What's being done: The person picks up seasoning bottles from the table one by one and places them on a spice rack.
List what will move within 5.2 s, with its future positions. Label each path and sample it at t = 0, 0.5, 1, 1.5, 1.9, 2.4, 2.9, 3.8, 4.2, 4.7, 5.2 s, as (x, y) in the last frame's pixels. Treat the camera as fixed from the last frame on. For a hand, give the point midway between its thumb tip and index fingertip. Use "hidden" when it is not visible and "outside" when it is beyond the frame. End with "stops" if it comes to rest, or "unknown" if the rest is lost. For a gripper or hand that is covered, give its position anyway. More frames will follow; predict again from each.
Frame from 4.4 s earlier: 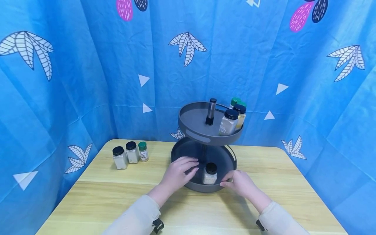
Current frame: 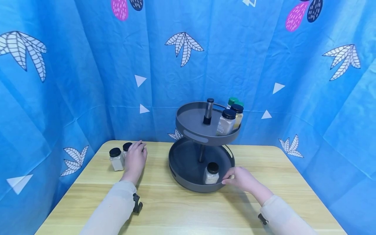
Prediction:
small green-capped seasoning bottle: (142, 150) (144, 151) (144, 153) (144, 155) (145, 159) (145, 161) (148, 162) (156, 161) (160, 160) (166, 158) (172, 159)
left hand: (143, 146) (142, 146) (143, 147) (144, 149) (145, 151) (147, 152) (150, 153) (157, 153) (160, 153) (166, 151) (173, 152)

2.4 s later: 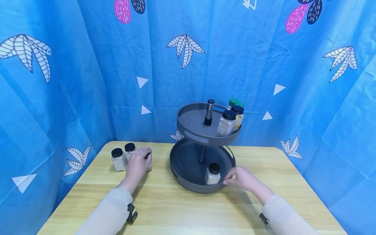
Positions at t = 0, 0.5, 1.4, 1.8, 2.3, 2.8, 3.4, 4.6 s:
small green-capped seasoning bottle: (147, 160) (150, 161) (157, 161) (161, 160) (167, 159) (173, 159) (180, 162) (191, 171)
left hand: (148, 152) (151, 153) (158, 154) (162, 153) (167, 151) (174, 152) (182, 156) (194, 165)

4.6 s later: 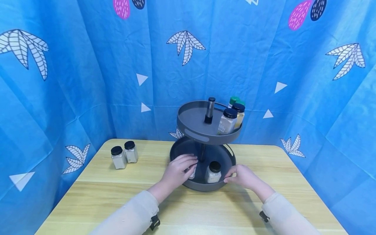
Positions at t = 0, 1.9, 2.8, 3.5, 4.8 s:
left hand: (194, 164) (201, 171) (198, 174) (197, 174) (185, 169)

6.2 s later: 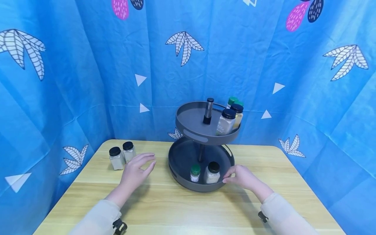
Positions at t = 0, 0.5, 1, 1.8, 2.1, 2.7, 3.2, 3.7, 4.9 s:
left hand: (153, 161) (141, 156) (130, 154) (117, 152) stops

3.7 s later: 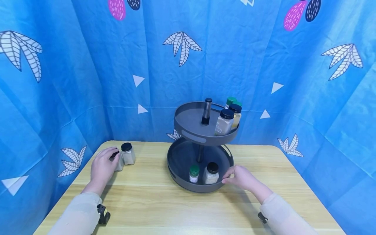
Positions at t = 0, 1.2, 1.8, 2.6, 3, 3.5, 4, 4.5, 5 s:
square black-capped seasoning jar: (117, 161) (118, 161) (118, 164) (119, 167) (122, 167) (128, 165) (135, 164) (144, 163) (150, 164)
left hand: (115, 152) (115, 154) (115, 156) (116, 158) (119, 158) (124, 158) (131, 157) (139, 158) (146, 158)

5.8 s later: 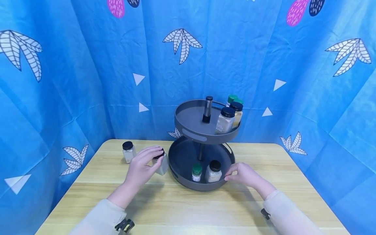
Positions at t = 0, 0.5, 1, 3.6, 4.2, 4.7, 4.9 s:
square black-capped seasoning jar: (162, 162) (169, 162) (176, 162) (185, 168) stops
left hand: (159, 156) (167, 155) (175, 155) (185, 163) stops

